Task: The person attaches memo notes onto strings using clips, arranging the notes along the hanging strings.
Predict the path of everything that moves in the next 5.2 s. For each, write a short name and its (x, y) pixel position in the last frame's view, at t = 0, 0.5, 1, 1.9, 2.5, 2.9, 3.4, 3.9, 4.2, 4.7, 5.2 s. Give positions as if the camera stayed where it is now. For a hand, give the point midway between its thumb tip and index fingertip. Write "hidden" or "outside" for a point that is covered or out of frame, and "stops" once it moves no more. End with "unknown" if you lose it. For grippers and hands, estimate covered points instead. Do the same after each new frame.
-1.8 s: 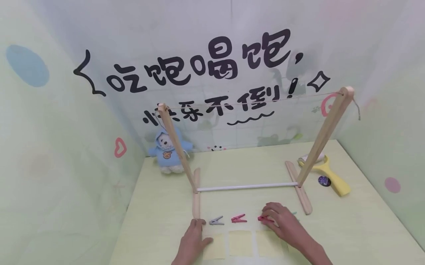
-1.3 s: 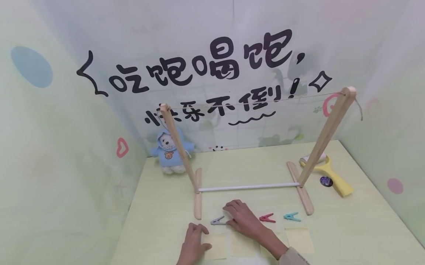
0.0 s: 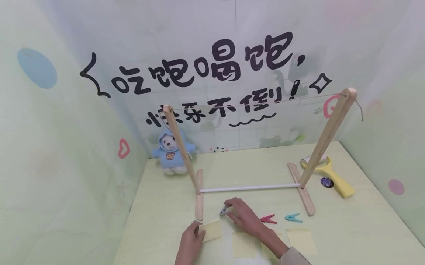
gray clothespin: (224, 211) (233, 178) (238, 151) (226, 98) (216, 101) (213, 102) (208, 105) (209, 110) stops
yellow memo note: (211, 231) (209, 193) (220, 160) (216, 123) (215, 121) (214, 120) (213, 120) (213, 122) (214, 122) (213, 121) (212, 117)
left hand: (206, 228) (203, 196) (211, 160) (205, 119) (204, 117) (202, 117) (202, 117) (204, 119) (207, 121) (209, 125) (209, 126)
right hand: (225, 209) (235, 181) (243, 152) (230, 91) (218, 95) (214, 96) (209, 101) (218, 98) (244, 111) (277, 159) (290, 177)

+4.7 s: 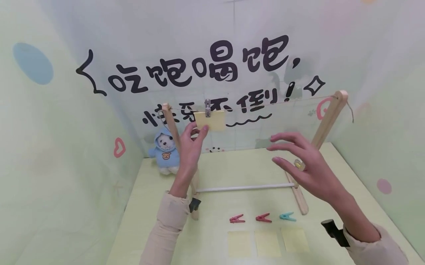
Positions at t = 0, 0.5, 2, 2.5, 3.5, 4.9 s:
red clothespin: (237, 219) (237, 219) (238, 218) (237, 217) (239, 215) (262, 150)
yellow memo note: (239, 243) (239, 243) (239, 243) (239, 241) (237, 234) (239, 157)
left hand: (206, 125) (207, 126) (231, 240) (231, 242) (229, 237) (229, 157)
right hand: (273, 158) (286, 176) (242, 219) (242, 222) (242, 216) (268, 150)

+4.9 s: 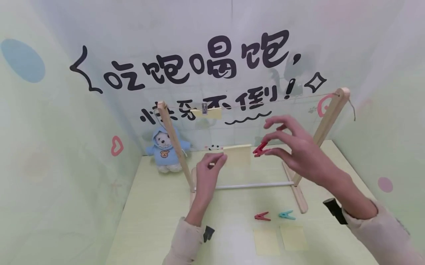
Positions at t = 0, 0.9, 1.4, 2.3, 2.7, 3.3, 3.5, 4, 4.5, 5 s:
red clothespin: (260, 149) (250, 97) (244, 101) (239, 107) stops
yellow memo note: (237, 156) (240, 121) (240, 119) (239, 121) (240, 122) (240, 120) stops
left hand: (227, 156) (229, 122) (229, 119) (228, 121) (229, 123) (233, 131) (236, 135) (252, 207) (261, 236) (260, 240)
right hand: (267, 149) (255, 91) (247, 96) (244, 98) (264, 102) (280, 168) (280, 185) (287, 199) (278, 205) (269, 217)

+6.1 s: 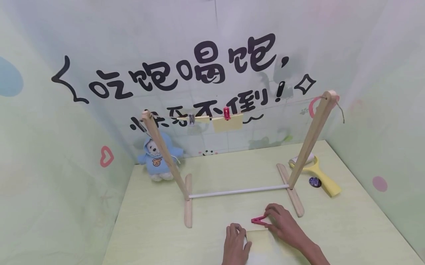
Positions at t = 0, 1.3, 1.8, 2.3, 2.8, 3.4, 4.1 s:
red clothespin: (259, 220) (275, 190) (282, 141) (274, 101) (266, 100) (266, 104) (264, 107)
yellow memo note: (260, 241) (259, 215) (265, 160) (265, 130) (264, 123) stops
left hand: (250, 242) (252, 215) (256, 162) (257, 134) (254, 126) stops
right hand: (266, 224) (279, 189) (290, 140) (281, 96) (270, 93) (268, 101) (278, 100)

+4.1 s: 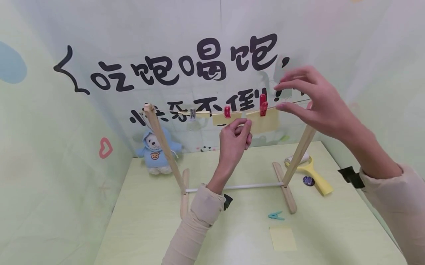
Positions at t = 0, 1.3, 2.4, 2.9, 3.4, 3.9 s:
teal clothespin: (276, 216) (276, 216) (276, 215) (276, 213) (280, 210) (284, 205)
yellow memo note: (283, 239) (283, 239) (283, 239) (282, 237) (280, 234) (279, 227)
left hand: (254, 122) (262, 190) (278, 240) (278, 239) (273, 234) (273, 229)
right hand: (278, 99) (305, 196) (282, 218) (283, 217) (287, 212) (290, 205)

